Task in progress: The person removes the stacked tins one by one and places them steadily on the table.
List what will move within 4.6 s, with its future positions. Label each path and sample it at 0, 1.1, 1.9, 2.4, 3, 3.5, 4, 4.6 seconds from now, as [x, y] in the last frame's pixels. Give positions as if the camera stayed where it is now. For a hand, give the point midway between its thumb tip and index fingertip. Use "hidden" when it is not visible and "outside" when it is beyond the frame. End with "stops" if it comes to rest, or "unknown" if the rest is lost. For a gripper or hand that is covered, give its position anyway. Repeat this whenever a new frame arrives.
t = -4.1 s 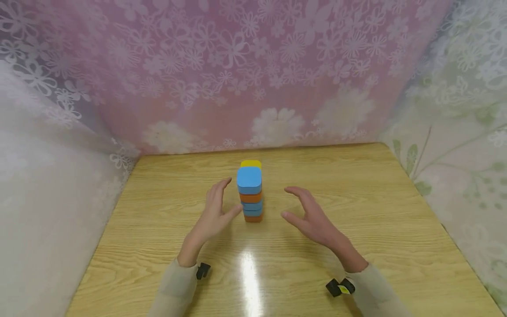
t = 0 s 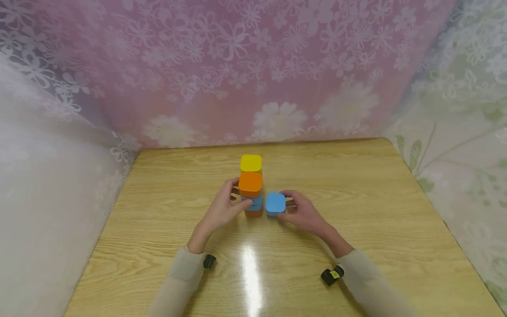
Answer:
right hand: [284, 204] [281, 205] [282, 204] [284, 194] [268, 187] [262, 185] stops

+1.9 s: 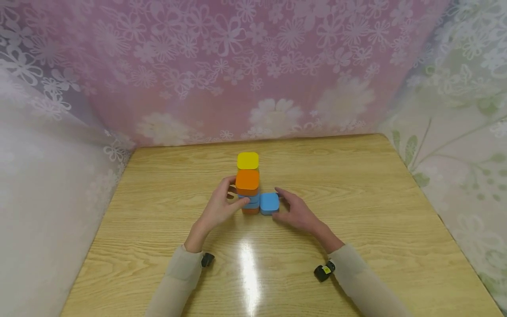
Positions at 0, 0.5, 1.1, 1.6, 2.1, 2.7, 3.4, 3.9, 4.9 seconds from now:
orange square tin: [248, 182] [248, 182] [248, 182] [248, 182] [247, 183] [247, 183] [254, 187] [263, 188] [279, 192]
right hand: [279, 201] [281, 191] [265, 185] [259, 183] [258, 183] [258, 183] [261, 187] [270, 187] [285, 192]

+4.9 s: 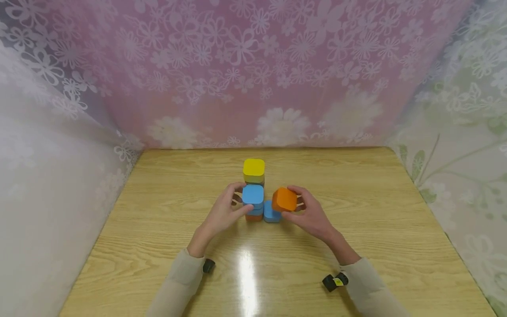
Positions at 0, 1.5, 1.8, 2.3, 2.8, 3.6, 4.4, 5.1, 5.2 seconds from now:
orange square tin: [284, 200] [295, 208] stops
right hand: [290, 200] [300, 209] [299, 210] [298, 211] [298, 209] [301, 200] [283, 198] [267, 197] [266, 196]

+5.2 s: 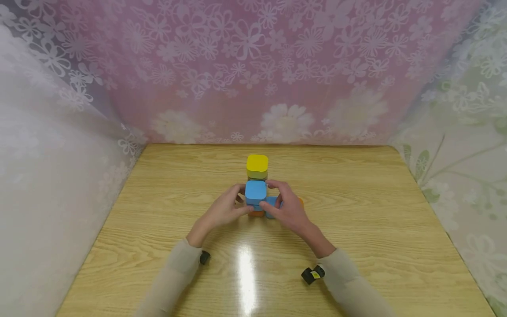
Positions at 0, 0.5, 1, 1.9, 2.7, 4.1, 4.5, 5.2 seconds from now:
blue square tin: [256, 192] [256, 192] [256, 193] [256, 193] [265, 196] [311, 200] [321, 202] [317, 209]
right hand: [269, 193] [266, 195] [266, 195] [267, 193] [274, 196] [319, 201] [329, 204] [324, 209]

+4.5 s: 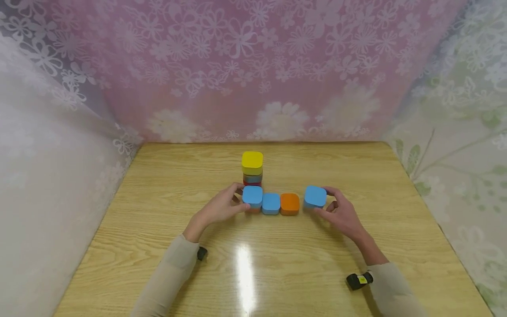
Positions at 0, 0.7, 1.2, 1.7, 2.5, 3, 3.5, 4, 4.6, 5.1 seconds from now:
blue square tin: [314, 197] [312, 205] [310, 203] [309, 204] [308, 203] stops
right hand: [323, 199] [319, 204] [317, 204] [316, 204] [316, 204] [317, 203] [304, 196] [277, 198] [263, 197] [261, 196]

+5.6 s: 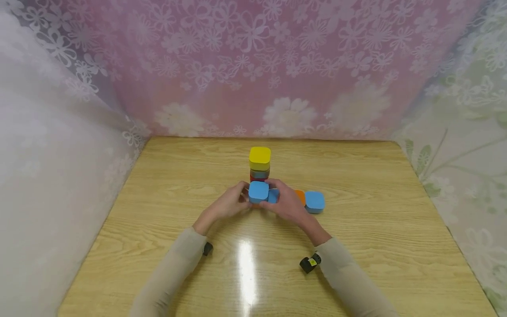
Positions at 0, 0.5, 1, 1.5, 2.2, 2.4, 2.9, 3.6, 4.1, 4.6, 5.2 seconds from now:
blue square tin: [258, 192] [266, 191] [288, 187] [296, 187] [307, 189] [311, 188] [322, 187] [337, 188] [341, 194] [338, 200] [335, 204]
right hand: [267, 192] [275, 191] [297, 187] [306, 188] [317, 191] [321, 190] [332, 188] [344, 189] [349, 195] [346, 201] [342, 205]

